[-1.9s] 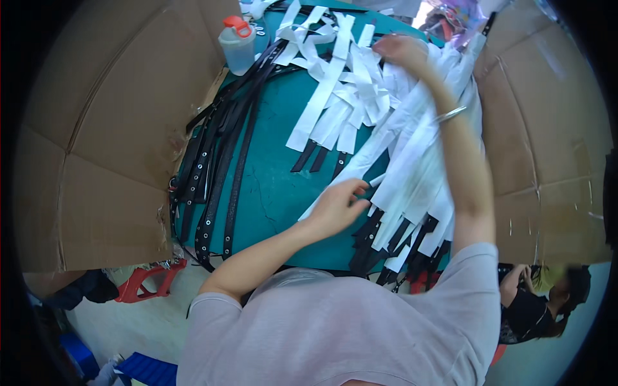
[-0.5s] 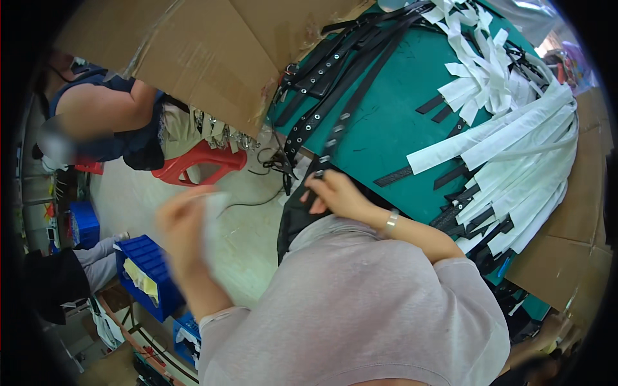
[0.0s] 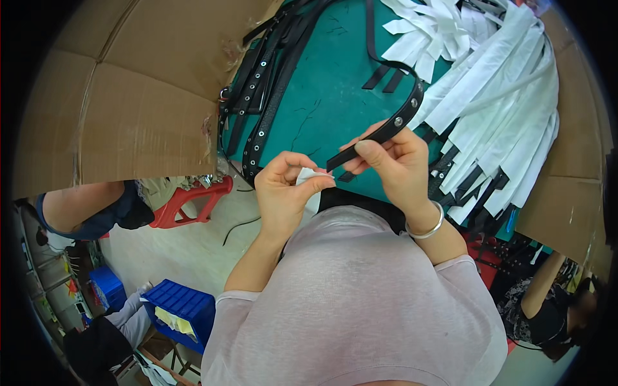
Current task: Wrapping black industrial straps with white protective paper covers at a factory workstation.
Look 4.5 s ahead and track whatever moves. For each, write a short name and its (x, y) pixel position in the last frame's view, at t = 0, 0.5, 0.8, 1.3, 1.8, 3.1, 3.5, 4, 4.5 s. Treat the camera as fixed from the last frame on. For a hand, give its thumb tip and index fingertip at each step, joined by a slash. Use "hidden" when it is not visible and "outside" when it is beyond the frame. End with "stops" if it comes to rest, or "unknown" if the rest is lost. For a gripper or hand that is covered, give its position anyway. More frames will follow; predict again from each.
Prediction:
black strap with eyelets: (396, 66) (387, 71) (388, 69) (379, 84) (392, 76) (378, 68) (346, 65) (319, 67) (329, 69)
white paper sleeve: (311, 185) (312, 182) (321, 186) (322, 183) (331, 168) (304, 172) (290, 182) (278, 167) (277, 166)
left hand: (328, 176)/(313, 164) (329, 179)/(311, 169) (329, 186)/(313, 170) (338, 176)/(311, 171) (337, 165)/(334, 173) (327, 145)/(345, 154) (302, 137)/(333, 156) (284, 123)/(321, 148) (286, 120)/(324, 144)
right hand: (359, 143)/(356, 141) (346, 151)/(343, 147) (343, 156)/(345, 152) (346, 151)/(343, 151) (356, 148)/(356, 145) (381, 43)/(345, 46) (326, 83)/(302, 85) (346, 33)/(321, 31) (356, 12)/(351, 4)

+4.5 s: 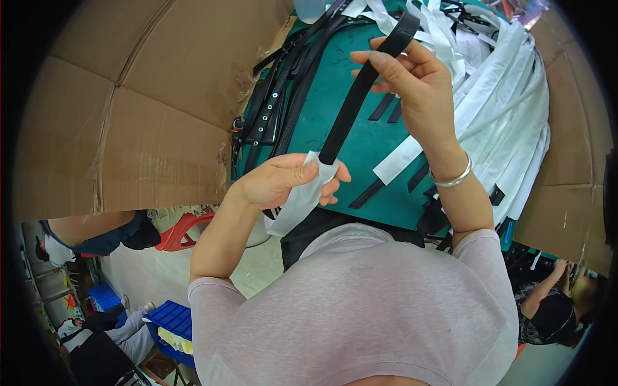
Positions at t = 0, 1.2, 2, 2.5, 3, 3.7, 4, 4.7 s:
black strap with eyelets: (350, 111) (379, 81) (335, 82) (351, 102) (356, 89) (456, 109) (440, 119) (440, 119)
white paper sleeve: (300, 198) (300, 183) (299, 173) (298, 175) (314, 161) (457, 109) (441, 118) (441, 118)
black strap with eyelets: (299, 96) (299, 96) (299, 96) (299, 96) (299, 96) (299, 96) (299, 96) (299, 116)
white paper sleeve: hidden hidden hidden hidden hidden (406, 54) (406, 55) (219, 136)
left hand: (310, 157)/(342, 177) (305, 159)/(345, 164) (304, 125)/(363, 141) (313, 128)/(352, 136) (344, 101)/(378, 114) (385, 73)/(379, 62) (383, 64)/(384, 62) (164, 210)/(156, 202)

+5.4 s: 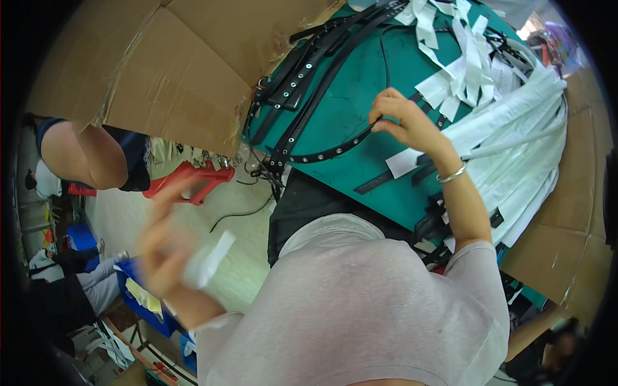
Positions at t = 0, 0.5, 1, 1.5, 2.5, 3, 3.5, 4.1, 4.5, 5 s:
black strap with eyelets: (381, 114) (388, 76) (362, 98) (427, 80) (411, 80) (369, 90) (380, 90) (400, 103) (387, 99) (383, 97)
white paper sleeve: (210, 261) (375, 184) (336, 164) (356, 169) (358, 171) (337, 170) (298, 195) (294, 203) (302, 194) (316, 172)
left hand: (189, 252)/(194, 233) (374, 166)/(378, 160) (319, 145)/(323, 140) (337, 170)/(334, 157) (346, 178)/(336, 166) (335, 181)/(339, 185) (296, 168)/(314, 200) (319, 173)/(319, 202) (321, 157)/(332, 190) (331, 141)/(341, 176)
right hand: (373, 131)/(375, 123) (383, 159)/(369, 152) (405, 152)/(379, 161) (389, 151)/(381, 142) (376, 165)/(372, 156) (344, 165)/(336, 159) (324, 163)/(321, 161) (405, 74)/(378, 75) (341, 127)/(322, 131) (352, 138)/(337, 131)

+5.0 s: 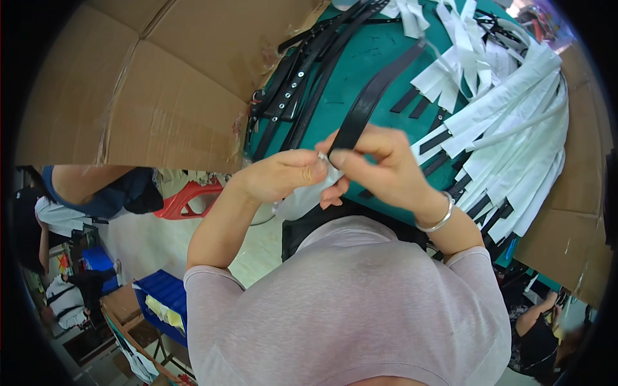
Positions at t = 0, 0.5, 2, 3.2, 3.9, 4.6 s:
black strap with eyelets: (360, 114) (378, 118) (481, 82) (506, 112) (501, 143) (501, 143)
white paper sleeve: (304, 197) (320, 185) (444, 157) (507, 111) (502, 150) (502, 150)
black strap with eyelets: (317, 87) (317, 87) (317, 87) (317, 87) (317, 87) (309, 105)
white paper sleeve: hidden hidden hidden hidden (280, 112) (223, 284)
left hand: (323, 156)/(339, 188) (333, 156)/(348, 183) (441, 74)/(454, 86) (462, 173)/(461, 165) (229, 48)/(250, 30) (108, 294)/(113, 293)
right hand: (344, 149)/(330, 143) (340, 152)/(328, 147) (448, 91)/(437, 80) (533, 44)/(528, 34) (346, 192)/(346, 196) (282, 197)/(291, 196)

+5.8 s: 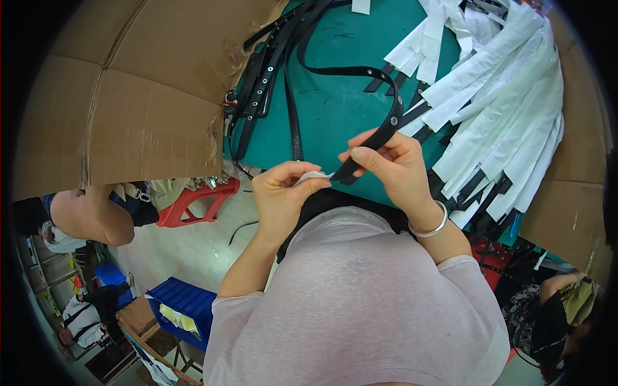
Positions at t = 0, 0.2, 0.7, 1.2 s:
right hand: (355, 151)/(349, 145) (340, 155)/(338, 146) (339, 153)/(337, 144) (336, 165)/(334, 153)

